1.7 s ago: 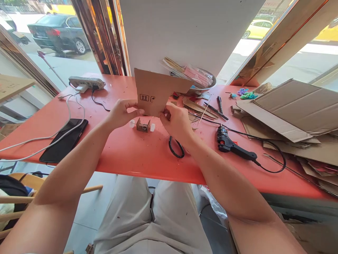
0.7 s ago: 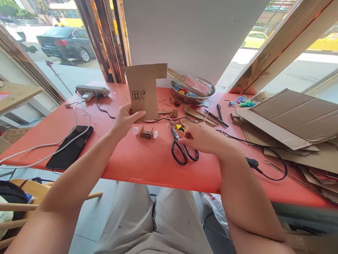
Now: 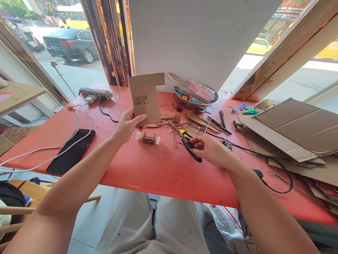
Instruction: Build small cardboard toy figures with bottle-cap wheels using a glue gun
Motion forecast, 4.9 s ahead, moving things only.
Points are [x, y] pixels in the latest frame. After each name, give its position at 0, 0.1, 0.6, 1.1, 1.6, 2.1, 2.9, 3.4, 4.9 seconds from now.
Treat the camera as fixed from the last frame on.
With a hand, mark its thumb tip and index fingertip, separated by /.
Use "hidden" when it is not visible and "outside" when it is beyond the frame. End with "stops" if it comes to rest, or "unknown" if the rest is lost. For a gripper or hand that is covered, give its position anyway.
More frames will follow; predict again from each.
brown cardboard piece with printed symbols: [146, 97] [145, 98] [145, 90] [169, 90] [165, 92] [167, 92] [167, 92] [168, 93] [169, 98]
black-handled scissors: [186, 142] [188, 134] [186, 133] [187, 135] [186, 137] [186, 137] [184, 136] stops
left hand: [150, 117]/[144, 115] [150, 118]/[144, 115] [153, 108]/[144, 105] [176, 115]/[166, 112] [175, 117]/[165, 116] [178, 120]/[167, 117] [175, 119]/[168, 117] [180, 107]/[165, 118] [180, 106]/[161, 119]
right hand: [186, 152]/[189, 148] [180, 142]/[185, 140] [180, 131]/[172, 141] [173, 134]/[176, 141] [186, 136]/[168, 145] [179, 134]/[180, 147] [170, 134]/[180, 150] [166, 137]/[179, 153] [167, 138]/[181, 150]

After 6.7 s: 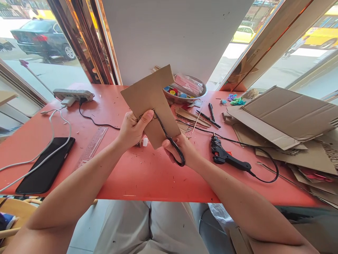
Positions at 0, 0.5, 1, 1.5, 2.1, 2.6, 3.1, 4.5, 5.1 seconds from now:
brown cardboard piece with printed symbols: [151, 106] [154, 107] [136, 96] [140, 103] [148, 110] [155, 118] [159, 121] [164, 127] [165, 122]
left hand: [162, 110]/[141, 129] [165, 112]/[145, 130] [132, 92]/[131, 111] [140, 94]/[137, 115] [153, 102]/[142, 123] [163, 110]/[147, 131] [167, 114]/[152, 132] [175, 122]/[157, 135] [172, 117]/[151, 135]
right hand: [154, 138]/[171, 155] [154, 143]/[167, 150] [154, 145]/[170, 157] [154, 139]/[174, 147] [167, 142]/[173, 154] [164, 138]/[171, 155] [167, 137]/[169, 154] unknown

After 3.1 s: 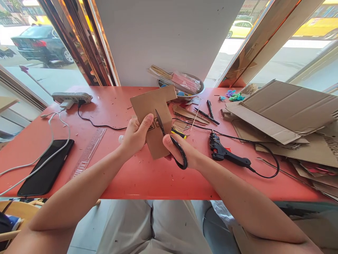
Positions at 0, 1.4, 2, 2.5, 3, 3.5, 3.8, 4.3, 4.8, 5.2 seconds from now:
brown cardboard piece with printed symbols: [154, 120] [160, 125] [160, 120] [159, 126] [157, 124] [132, 79] [159, 98] [164, 99] stops
left hand: [161, 112]/[149, 131] [170, 120]/[154, 134] [166, 115]/[148, 134] [159, 111]/[142, 129] [155, 107]/[137, 124] [121, 86]/[111, 99] [148, 107]/[137, 110] [161, 119]/[151, 117] [166, 122]/[152, 120] [162, 122]/[152, 120]

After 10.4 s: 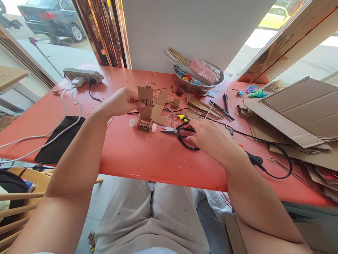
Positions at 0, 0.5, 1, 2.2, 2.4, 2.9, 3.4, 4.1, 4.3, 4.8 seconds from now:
brown cardboard piece with printed symbols: [145, 104] [148, 107] [147, 106] [148, 108] [148, 107] [148, 108] [147, 109] [152, 105] stops
black-handled scissors: [181, 133] [188, 133] stops
left hand: [142, 107]/[135, 107] [144, 110]/[131, 110] [142, 111]/[128, 107] [140, 110]/[128, 108] [140, 110]/[128, 108] [142, 111]/[129, 110] [138, 127]/[142, 122] [145, 126]/[150, 119] [147, 128]/[149, 121] [148, 129]/[150, 123]
right hand: [187, 136]/[186, 133] [154, 135]/[149, 124] [155, 129]/[151, 123] [148, 129]/[148, 111] [148, 130]/[148, 110] [147, 130]/[148, 112] [147, 129]/[147, 112] [151, 127]/[156, 116] [152, 126]/[156, 121] [152, 127]/[155, 122]

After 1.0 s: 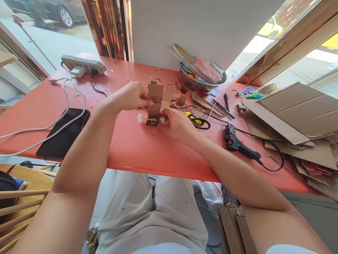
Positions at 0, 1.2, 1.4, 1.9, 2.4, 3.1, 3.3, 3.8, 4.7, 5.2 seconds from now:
small cardboard base with white bottle-cap wheels: [151, 121] [151, 121] [151, 121] [151, 121] [153, 120] [157, 118] [158, 119] stops
left hand: [149, 106]/[136, 101] [147, 105]/[136, 103] [148, 105]/[136, 103] [150, 106]/[137, 105] [145, 122]/[148, 117] [152, 121]/[155, 115] [155, 123]/[155, 117] stops
right hand: [161, 125]/[156, 119] [154, 125]/[155, 107] [154, 125]/[155, 105] [152, 126]/[154, 107] [153, 125]/[154, 107] [157, 123]/[162, 112] [157, 122]/[163, 117] [158, 123]/[162, 118] [161, 112]/[159, 113] [161, 109]/[158, 112]

